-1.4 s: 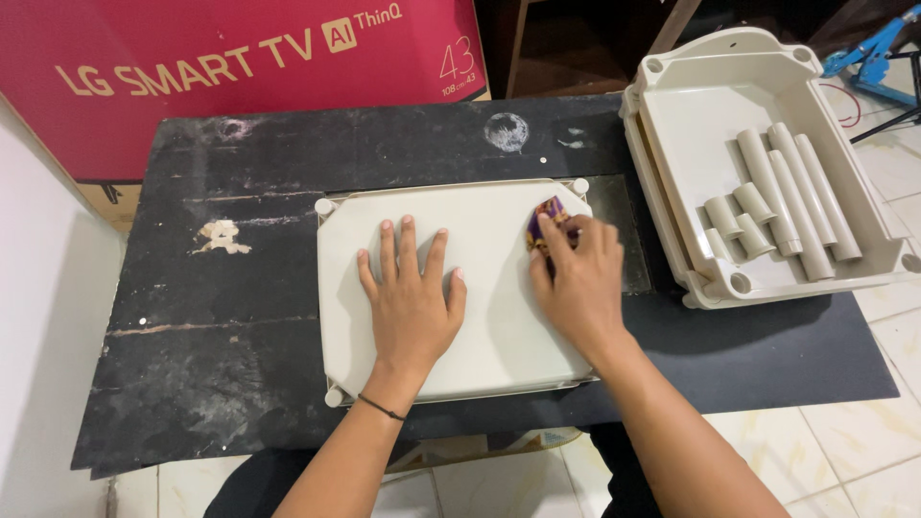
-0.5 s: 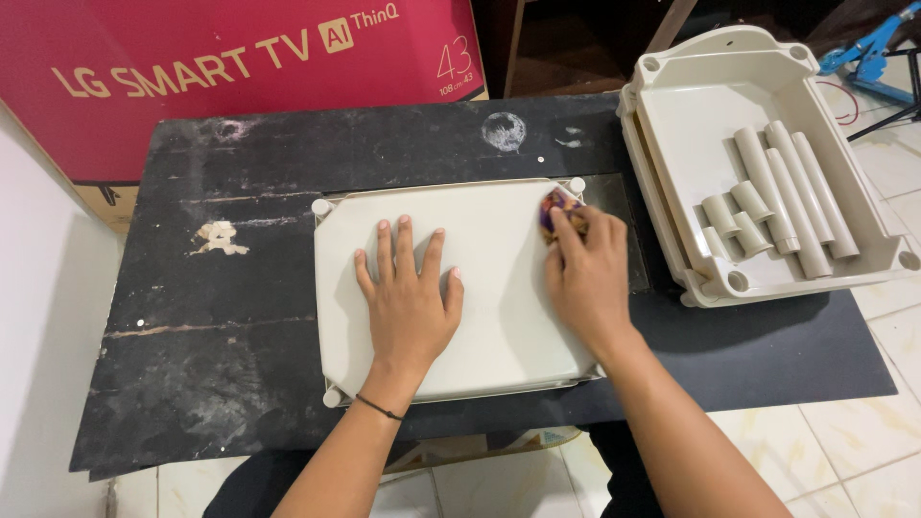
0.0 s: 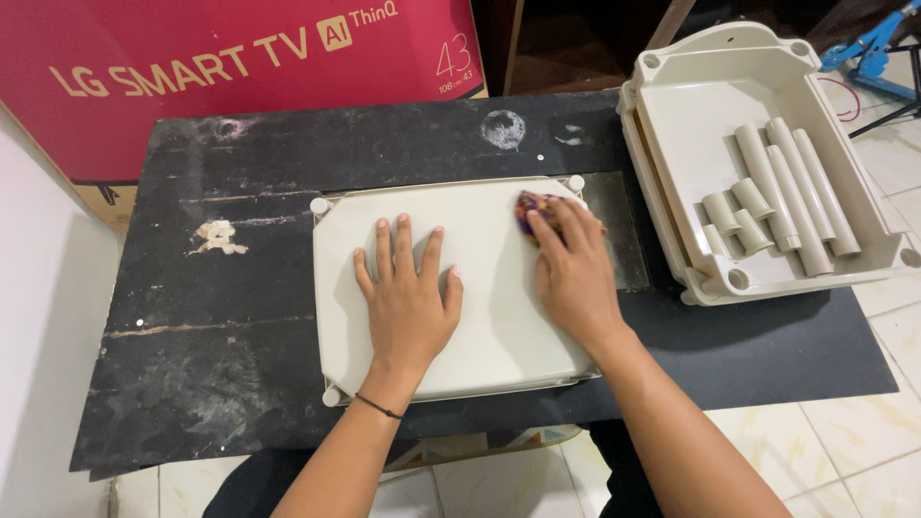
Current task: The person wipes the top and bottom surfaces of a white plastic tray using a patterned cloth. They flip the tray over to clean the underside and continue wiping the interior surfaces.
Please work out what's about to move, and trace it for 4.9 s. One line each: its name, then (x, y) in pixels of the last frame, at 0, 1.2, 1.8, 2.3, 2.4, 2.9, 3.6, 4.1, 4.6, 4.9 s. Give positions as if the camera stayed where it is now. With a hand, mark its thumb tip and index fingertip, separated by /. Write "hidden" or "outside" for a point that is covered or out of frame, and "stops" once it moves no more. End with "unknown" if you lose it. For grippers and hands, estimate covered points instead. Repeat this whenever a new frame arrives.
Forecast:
white plastic tray: (456, 289) (455, 288) (453, 286) (435, 277) stops
purple patterned cloth: (547, 216) (541, 214) (529, 222) (520, 227) (525, 224) (521, 225) (510, 242) (515, 237) (518, 234) (505, 246)
left hand: (453, 273)/(436, 233) (452, 273)/(435, 233) (451, 271)/(435, 231) (432, 263)/(415, 223) (431, 263)/(415, 224) (430, 263)/(414, 223) (430, 261)/(414, 222) (430, 259)/(414, 220) (438, 262)/(421, 228) (463, 274)/(423, 229)
right hand: (546, 254)/(535, 214) (548, 250)/(533, 211) (542, 257)/(526, 221) (533, 263)/(515, 225) (532, 260)/(517, 221) (530, 263)/(514, 224) (525, 275)/(506, 241) (527, 271)/(509, 236) (526, 269)/(510, 232) (522, 278)/(504, 244)

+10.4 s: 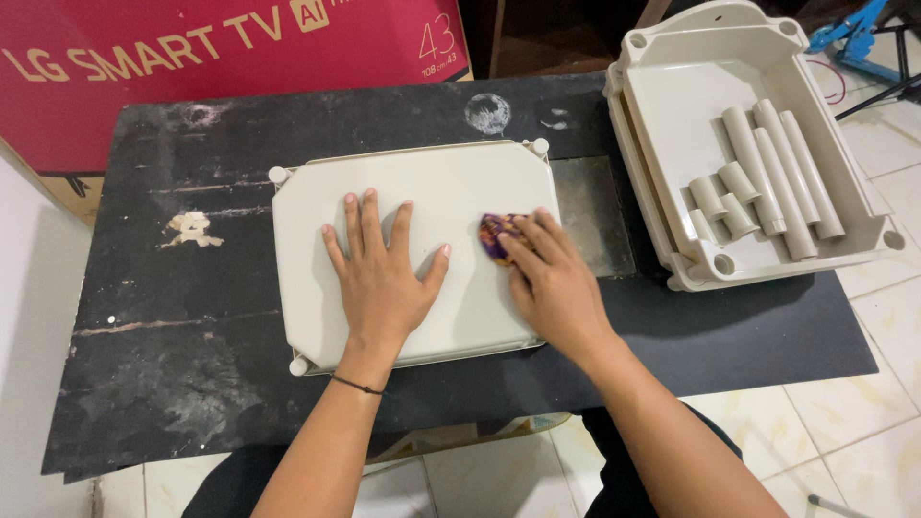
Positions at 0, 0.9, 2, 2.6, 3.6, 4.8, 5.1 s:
purple patterned cloth: (507, 237) (513, 243) (537, 252) (532, 269) (526, 265) (477, 257) (499, 238)
right hand: (516, 269)/(506, 237) (505, 272)/(517, 238) (528, 282)/(535, 247) (529, 302)/(529, 269) (522, 299)/(524, 263) (492, 286)/(475, 255) (508, 272)/(493, 237)

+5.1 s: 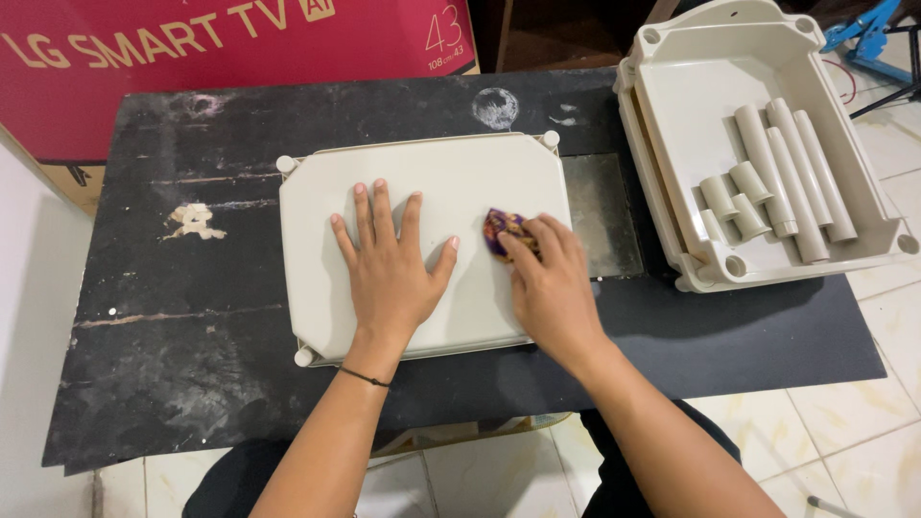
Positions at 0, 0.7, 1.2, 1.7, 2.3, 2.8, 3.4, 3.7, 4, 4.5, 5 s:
purple patterned cloth: (509, 236) (513, 236) (498, 236) (499, 243) (510, 242) (520, 234) (530, 232) (524, 231) (541, 222) (535, 222) (517, 239)
right hand: (518, 271)/(504, 235) (506, 257)/(517, 219) (503, 262)/(492, 220) (487, 271)/(486, 230) (508, 260)/(492, 223) (518, 253)/(513, 218) (514, 247)/(530, 218) (513, 245)/(528, 216) (528, 233)/(543, 201) (520, 241)/(531, 207) (494, 263)/(493, 221)

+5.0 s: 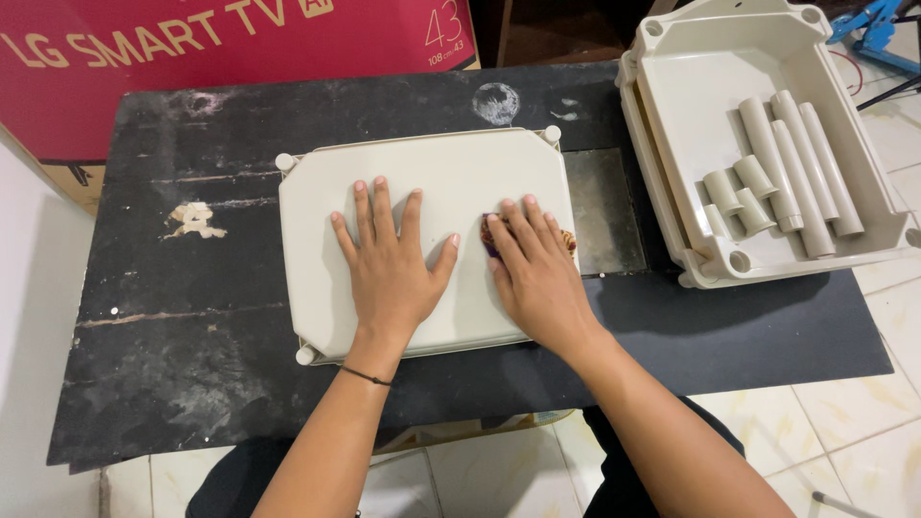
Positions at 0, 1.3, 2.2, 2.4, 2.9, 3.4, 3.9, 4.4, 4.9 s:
white plastic tray: (426, 245) (426, 245) (429, 246) (427, 246) (436, 247) (469, 191) (471, 207) (472, 222) (475, 244)
purple patterned cloth: (520, 236) (540, 214) (537, 216) (543, 212) (576, 213) (640, 211) (627, 245) (633, 217) (639, 191)
left hand: (455, 240)/(416, 196) (455, 240)/(417, 195) (442, 241)/(410, 196) (370, 225)/(327, 184) (349, 233)/(289, 197) (319, 225)/(283, 184) (227, 228)/(268, 184) (246, 217)/(271, 196) (317, 254)/(300, 236)
right hand: (496, 261)/(496, 218) (522, 234)/(531, 191) (526, 237)/(538, 197) (538, 232)/(553, 192) (572, 223)/(588, 194) (648, 213)/(652, 179) (663, 202)/(651, 176) (656, 198)/(640, 174) (645, 212)/(626, 191)

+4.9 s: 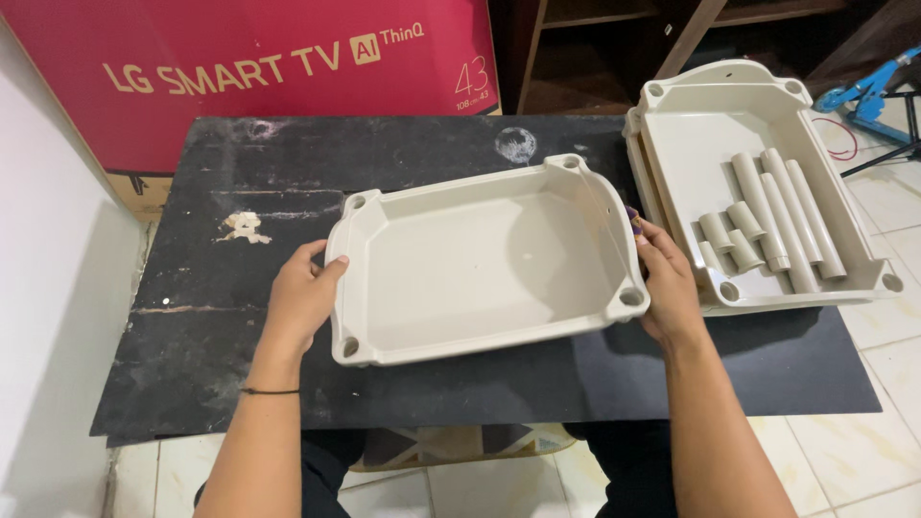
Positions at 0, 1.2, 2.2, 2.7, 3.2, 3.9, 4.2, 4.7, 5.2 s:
white plastic tray: (486, 260) (513, 284) (545, 294) (547, 301) stops
purple patterned cloth: (635, 220) (523, 247) (464, 264) (460, 269) (469, 261) (444, 268) (456, 255) (444, 266) (462, 255)
left hand: (344, 262)/(330, 246) (384, 281)/(368, 267) (419, 283)/(397, 247) (412, 285)/(400, 235) stops
right hand: (639, 238)/(623, 220) (527, 261)/(523, 238) (463, 296)/(446, 265) (463, 299)/(456, 264) (469, 292)/(463, 259) (448, 297)/(440, 263) (452, 293)/(447, 259) (443, 301)/(436, 264) (450, 292)/(451, 258)

